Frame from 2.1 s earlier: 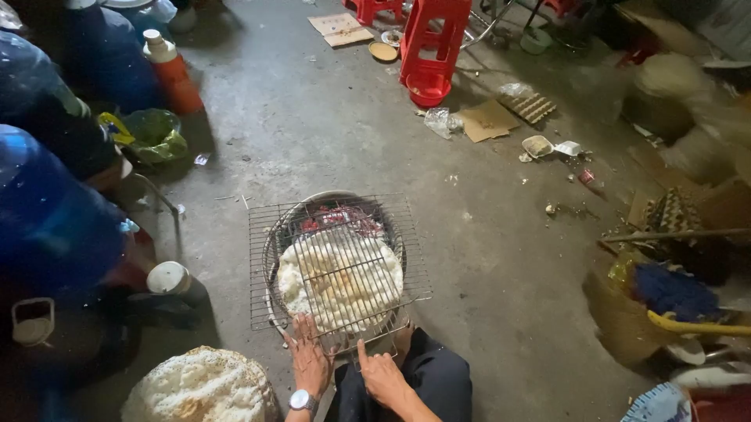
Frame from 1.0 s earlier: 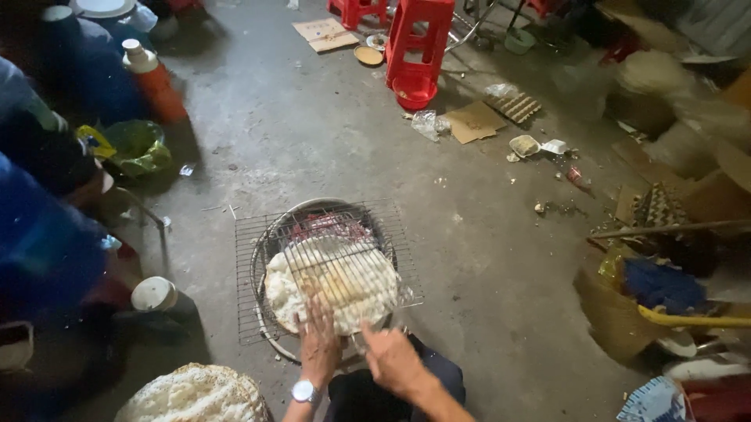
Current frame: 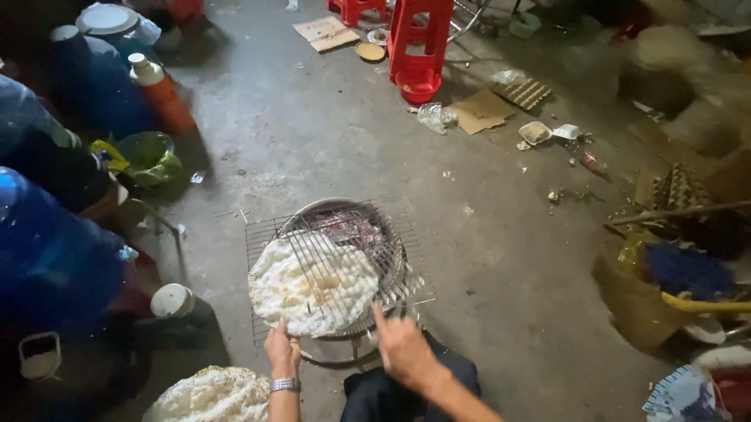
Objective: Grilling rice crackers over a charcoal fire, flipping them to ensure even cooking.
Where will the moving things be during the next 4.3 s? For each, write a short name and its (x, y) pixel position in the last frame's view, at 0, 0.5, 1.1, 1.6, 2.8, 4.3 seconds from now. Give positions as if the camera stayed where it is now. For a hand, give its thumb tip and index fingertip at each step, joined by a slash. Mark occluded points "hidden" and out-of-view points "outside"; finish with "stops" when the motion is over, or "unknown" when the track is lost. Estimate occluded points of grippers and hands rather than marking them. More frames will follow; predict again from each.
puffed white rice cracker: (313, 284) (297, 288) (301, 288) (301, 288) (299, 289) (225, 335)
small wire rack with handle: (346, 270) (341, 280) (342, 277) (342, 276) (340, 278) (372, 254)
left hand: (281, 320)/(280, 325) (257, 319)/(251, 317) (261, 338)/(260, 335) (273, 338)/(268, 338) (279, 334)/(282, 341) (181, 413)/(183, 404)
right hand: (384, 339)/(377, 304) (365, 377)/(365, 348) (373, 379)/(366, 347) (369, 379)/(366, 349) (372, 382)/(365, 349) (396, 301)/(386, 267)

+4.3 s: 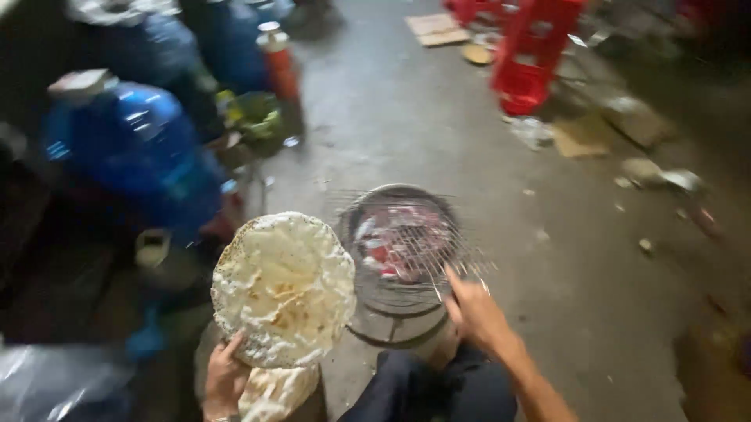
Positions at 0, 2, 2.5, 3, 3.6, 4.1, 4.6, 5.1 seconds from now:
puffed white rice cracker: (284, 290) (249, 362) stops
thin speckled rice cracker: hidden hidden outside outside outside (314, 333) (381, 271) (387, 264)
small wire rack with handle: (437, 252) (413, 276) (408, 254) (405, 253) (412, 256) (431, 267) (422, 268) (421, 263)
left hand: (237, 340)/(240, 334) outside outside outside outside (270, 364)/(273, 362) (343, 284)/(339, 290) (341, 324)/(342, 321)
right hand: (448, 303)/(447, 269) (429, 363)/(432, 339) (435, 337)/(441, 327) (435, 339)/(434, 321) (430, 344)/(436, 328) (439, 333)/(449, 304) (436, 352)/(443, 319) (439, 361)/(442, 332)

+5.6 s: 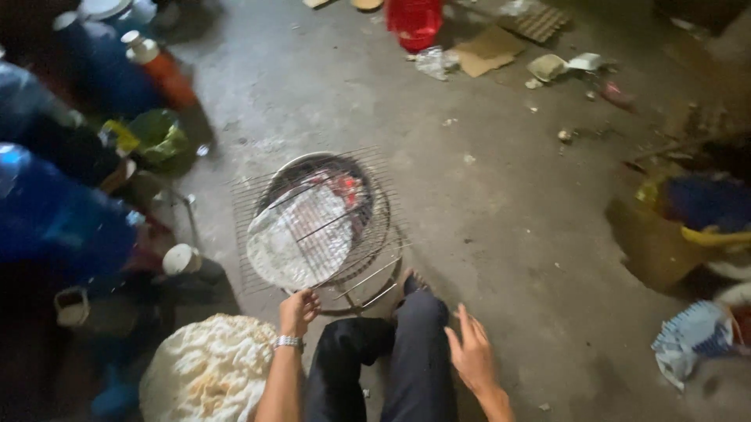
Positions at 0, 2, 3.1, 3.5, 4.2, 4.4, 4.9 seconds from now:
thin speckled rice cracker: (299, 238) (297, 257) stops
right hand: (448, 333)/(462, 306) (294, 364)/(288, 343) (384, 326)/(380, 308) (390, 322)/(388, 316) (390, 328)/(390, 322) stops

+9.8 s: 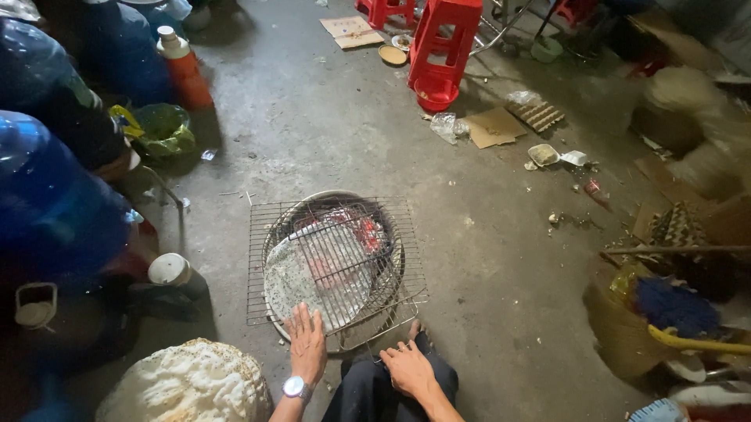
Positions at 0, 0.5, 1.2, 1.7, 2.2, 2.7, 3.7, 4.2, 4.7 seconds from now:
thin speckled rice cracker: (317, 278) (317, 278) (317, 278) (317, 278) (317, 278) (317, 278) (325, 249) (341, 269) (332, 275)
small wire rack with handle: (346, 266) (346, 266) (346, 266) (346, 266) (346, 266) (346, 266) (360, 225) (363, 221) (349, 263)
left hand: (310, 342)/(316, 309) (311, 342)/(316, 309) (315, 339)/(317, 308) (314, 338)/(316, 307) (312, 339)/(316, 307) (312, 336)/(314, 308) (330, 279)/(333, 269) (304, 291)/(306, 293) (284, 316)/(276, 311)
right hand: (393, 367)/(389, 359) (392, 367)/(389, 360) (392, 368)/(390, 362) (392, 367)/(389, 361) (389, 368)/(389, 362) (387, 368)/(389, 362) (408, 269)/(405, 248) (407, 258)/(401, 233) (384, 357)/(386, 327)

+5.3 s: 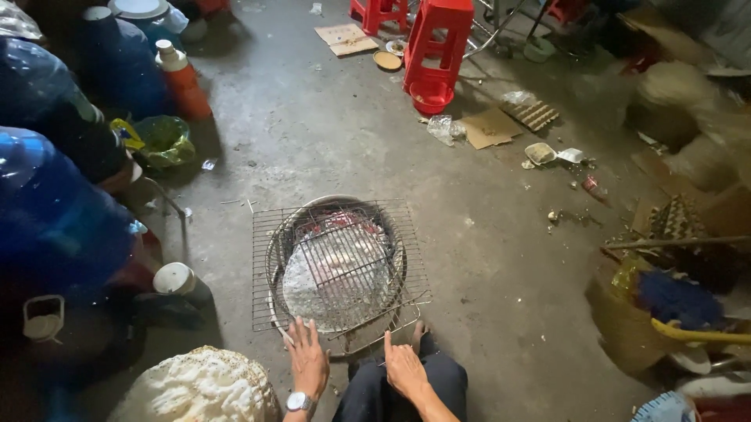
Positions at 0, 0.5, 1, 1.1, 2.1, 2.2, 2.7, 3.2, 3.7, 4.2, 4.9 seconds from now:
small wire rack with handle: (351, 270) (350, 270) (347, 271) (347, 270) (354, 236) (356, 262) (354, 270) (354, 274) (355, 273) (341, 248) (318, 230)
left hand: (324, 351)/(309, 319) (322, 342)/(313, 306) (314, 336)/(316, 303) (315, 334)/(318, 303) (324, 316)/(328, 316) (326, 319)/(332, 320) (342, 348)/(349, 346) (322, 337)/(323, 310) (324, 336)/(330, 312) (325, 317)/(328, 299) (303, 317)/(306, 320)
right hand: (391, 358)/(389, 331) (392, 361)/(389, 333) (390, 364)/(387, 336) (388, 363)/(387, 332) (399, 267)/(395, 239) (387, 311)/(390, 282) (386, 354)/(389, 328) (392, 359)/(389, 332) (393, 360)/(389, 332) (371, 297)/(357, 265) (352, 198)/(341, 191)

